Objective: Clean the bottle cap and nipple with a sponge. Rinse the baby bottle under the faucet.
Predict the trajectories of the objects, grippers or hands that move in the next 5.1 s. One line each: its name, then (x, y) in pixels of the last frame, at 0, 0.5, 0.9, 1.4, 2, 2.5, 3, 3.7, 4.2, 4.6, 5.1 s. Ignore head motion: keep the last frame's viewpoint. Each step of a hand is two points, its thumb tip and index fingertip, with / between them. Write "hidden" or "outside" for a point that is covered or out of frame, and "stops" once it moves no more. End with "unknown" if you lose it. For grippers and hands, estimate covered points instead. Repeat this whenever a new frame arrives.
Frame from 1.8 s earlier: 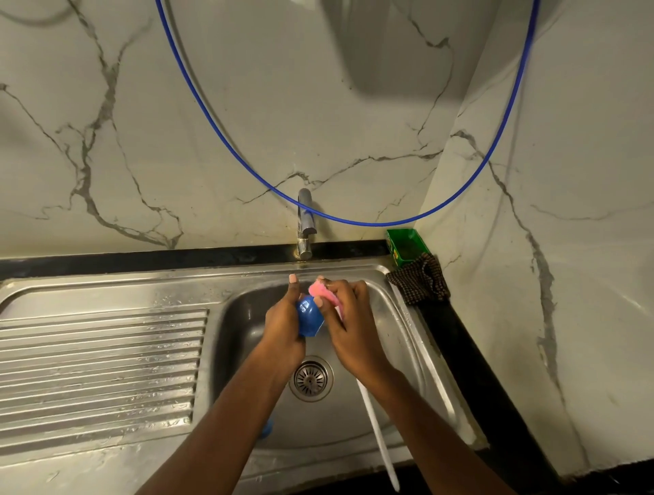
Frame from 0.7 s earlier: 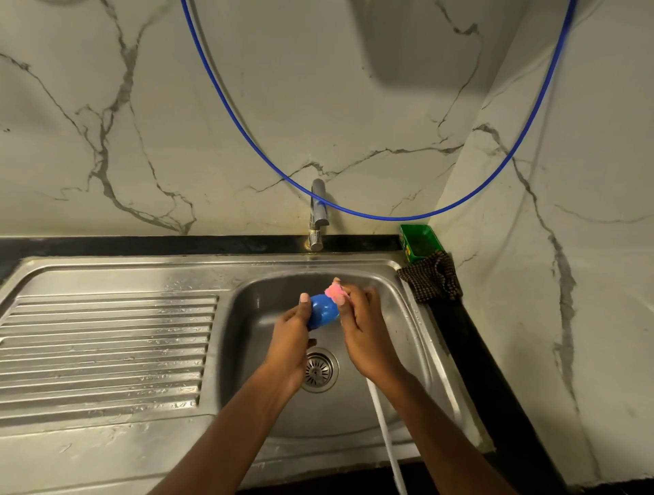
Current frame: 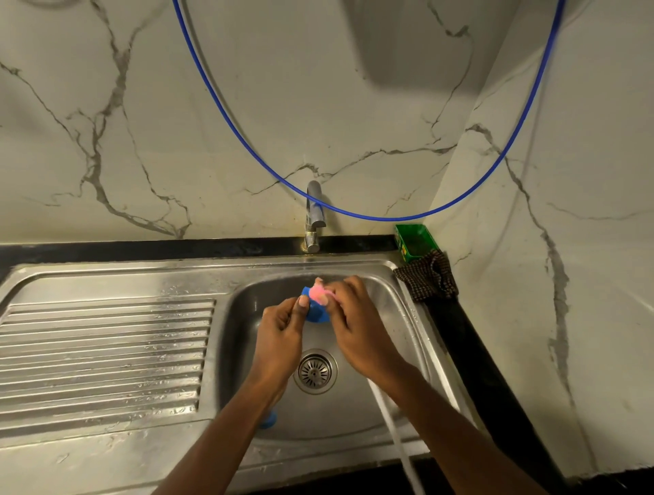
blue dome bottle cap: (315, 307) (345, 287) (396, 301) (369, 321) (344, 336) (353, 370) stops
pink sponge brush with white handle: (320, 294) (369, 292) (448, 306) (447, 318) (456, 329) stops
clear baby bottle: hidden hidden (294, 360) (294, 360) hidden hidden (293, 309) (300, 286) (315, 308) (321, 307) (320, 306)
left hand: (306, 293)/(325, 301) (328, 279)/(348, 283) (388, 285)/(398, 295) (365, 308)/(370, 317) (316, 323)/(316, 334) (301, 370)/(291, 342) (309, 317)/(299, 301) (312, 298)/(300, 278) (326, 319)/(315, 302) (318, 291)/(318, 295) (310, 287)/(314, 302)
right hand: (328, 292)/(324, 289) (370, 292)/(365, 284) (442, 307)/(456, 309) (441, 325)/(455, 317) (341, 346)/(350, 329) (356, 375)/(354, 358) (328, 272)/(330, 287) (305, 234)/(311, 248) (324, 297)/(320, 310) (331, 295)/(320, 308) (337, 287)/(329, 303)

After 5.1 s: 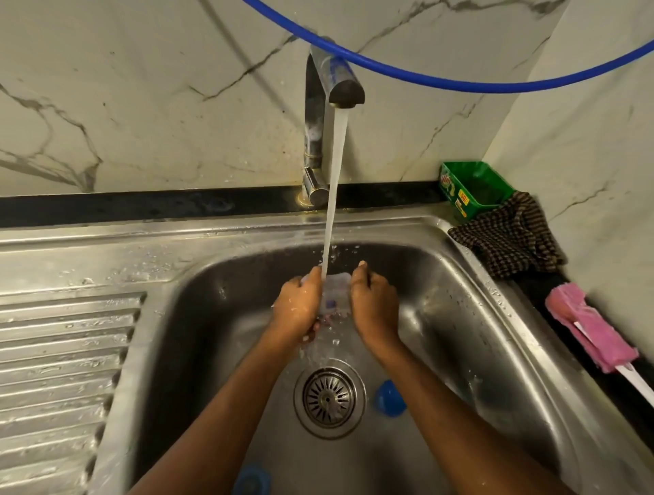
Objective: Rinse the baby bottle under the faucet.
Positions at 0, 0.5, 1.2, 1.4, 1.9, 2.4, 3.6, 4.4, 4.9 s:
clear baby bottle: (335, 294) (323, 307) (328, 306) (313, 306) (310, 307) (303, 304) (316, 301) (331, 304) (327, 303)
left hand: (317, 263)/(323, 288) (303, 277)/(324, 313) (308, 278)/(310, 297) (298, 266)/(314, 290) (292, 271)/(307, 298) (295, 273)/(319, 309) (292, 268)/(303, 293) (305, 263)/(307, 289) (309, 268)/(318, 283)
right hand: (362, 262)/(348, 289) (345, 268)/(339, 290) (329, 270)/(328, 300) (326, 267)/(322, 286) (317, 271)/(322, 293) (314, 278)/(314, 276) (323, 267)/(321, 296) (338, 272)/(323, 299) (343, 262)/(337, 287)

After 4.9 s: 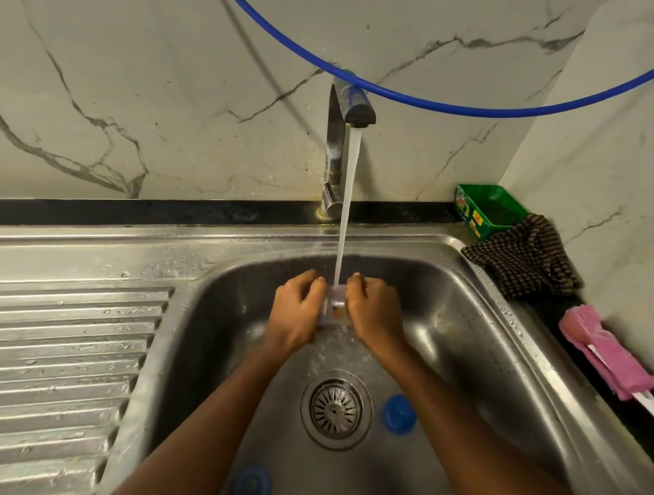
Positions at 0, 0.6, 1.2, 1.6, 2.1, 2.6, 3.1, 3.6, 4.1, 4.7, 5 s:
clear baby bottle: (336, 305) (324, 300) (347, 295) (322, 298) (321, 297) (290, 307) (317, 343) (348, 328) (307, 323) (84, 286) (81, 287)
left hand: (323, 275)/(330, 290) (300, 267)/(313, 295) (327, 266)/(334, 289) (309, 274)/(329, 300) (302, 269)/(313, 294) (308, 280)/(281, 273) (266, 304)/(263, 331) (265, 337)/(276, 333) (222, 342)/(235, 324) outside (6, 376)/(19, 355)
right hand: (355, 272)/(348, 297) (335, 272)/(333, 292) (368, 262)/(358, 284) (337, 275)/(337, 286) (336, 272)/(333, 292) (289, 336)/(293, 311) (300, 362)/(334, 333) (317, 360)/(362, 344) (282, 357)/(325, 326) (49, 324)/(107, 277) (51, 325)/(105, 278)

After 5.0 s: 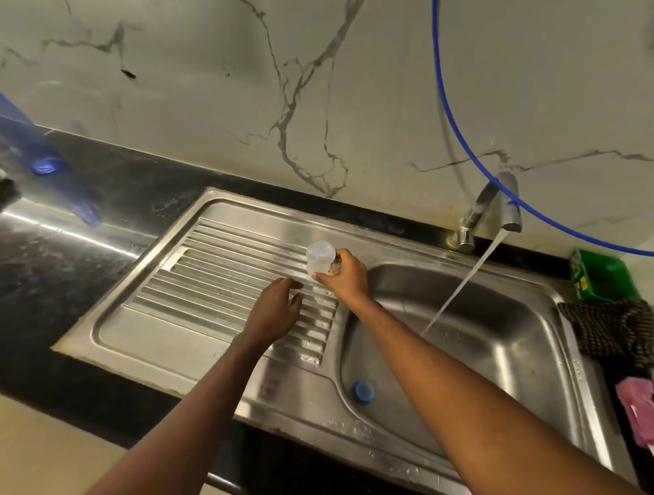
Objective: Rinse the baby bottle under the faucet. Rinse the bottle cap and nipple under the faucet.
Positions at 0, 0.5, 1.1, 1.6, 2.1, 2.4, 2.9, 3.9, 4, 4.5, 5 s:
bottle nipple with blue ring: (363, 391) (363, 391) (403, 340) (440, 317) stops
left hand: (300, 294)/(300, 285) (352, 316)/(357, 307) (396, 318)/(391, 322) (444, 314)/(448, 319) (436, 304)/(444, 316) (439, 299)/(447, 317) (443, 300)/(449, 319) (437, 299)/(444, 314) (438, 293)/(443, 311) (442, 299)/(449, 316) (440, 302)/(447, 315)
right hand: (312, 276)/(331, 258) (369, 358)/(367, 347) (408, 341)/(412, 341) (447, 316)/(445, 312) (450, 309)/(449, 315) (451, 308)/(450, 316) (453, 307)/(450, 311) (445, 310)/(446, 314) (444, 307)/(444, 311) (452, 306)/(451, 311) (448, 310)/(448, 312)

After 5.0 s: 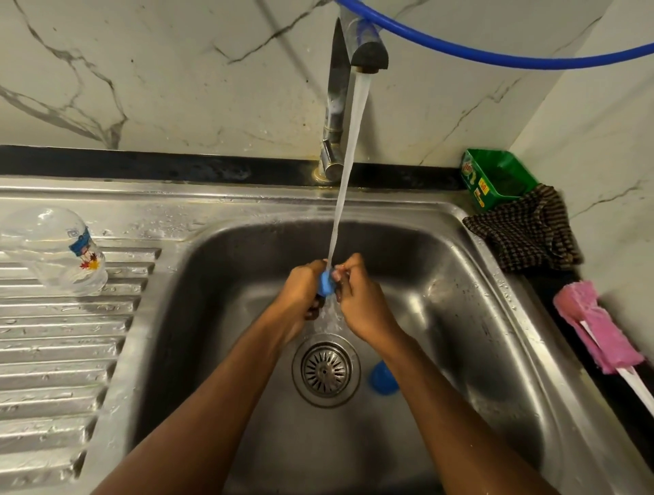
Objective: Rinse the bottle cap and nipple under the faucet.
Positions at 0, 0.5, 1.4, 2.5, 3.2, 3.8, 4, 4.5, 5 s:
bottle nipple with blue ring: (327, 283) (323, 282) (323, 283) (320, 281) (326, 282) (317, 305) (329, 302) (353, 330) (323, 343)
left hand: (323, 262)/(336, 278) (313, 259)/(328, 277) (313, 256)/(330, 275) (314, 251)/(327, 275) (318, 262)/(332, 278) (311, 261)/(314, 303) (281, 263)/(294, 302) (269, 309)/(281, 325) (238, 304)/(259, 325)
right hand: (336, 271)/(337, 274) (328, 275)/(328, 277) (327, 264)/(331, 271) (326, 272)/(329, 273) (334, 276)/(336, 276) (328, 297)/(331, 301) (344, 300)/(344, 309) (377, 343)/(374, 348) (347, 348)/(348, 347)

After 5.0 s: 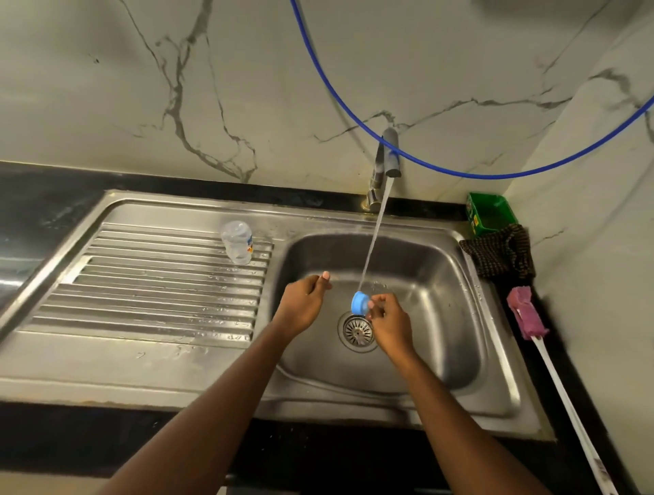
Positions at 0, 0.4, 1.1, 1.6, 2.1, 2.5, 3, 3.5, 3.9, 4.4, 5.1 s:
blue dome bottle cap: (397, 337) (397, 337) (397, 337) (397, 332) (367, 279) stops
bottle nipple with blue ring: (361, 303) (286, 278) (242, 276) stops
left hand: (325, 273)/(331, 286) (240, 266)/(242, 269) (239, 282)/(242, 283) (348, 298)/(352, 297) (361, 268)/(364, 278) (362, 257)/(368, 271) (362, 257)/(372, 272) (364, 261)/(372, 276) (361, 259)/(369, 276) (364, 261)/(372, 272) (366, 261)/(371, 273)
right hand: (374, 305)/(374, 305) (292, 274)/(294, 273) (278, 277)/(279, 269) (389, 338)/(398, 328) (369, 268)/(367, 281) (372, 264)/(364, 271) (371, 261)/(368, 271) (378, 259)/(371, 269) (375, 259)/(370, 267) (376, 262)/(370, 270) (379, 264)/(372, 272)

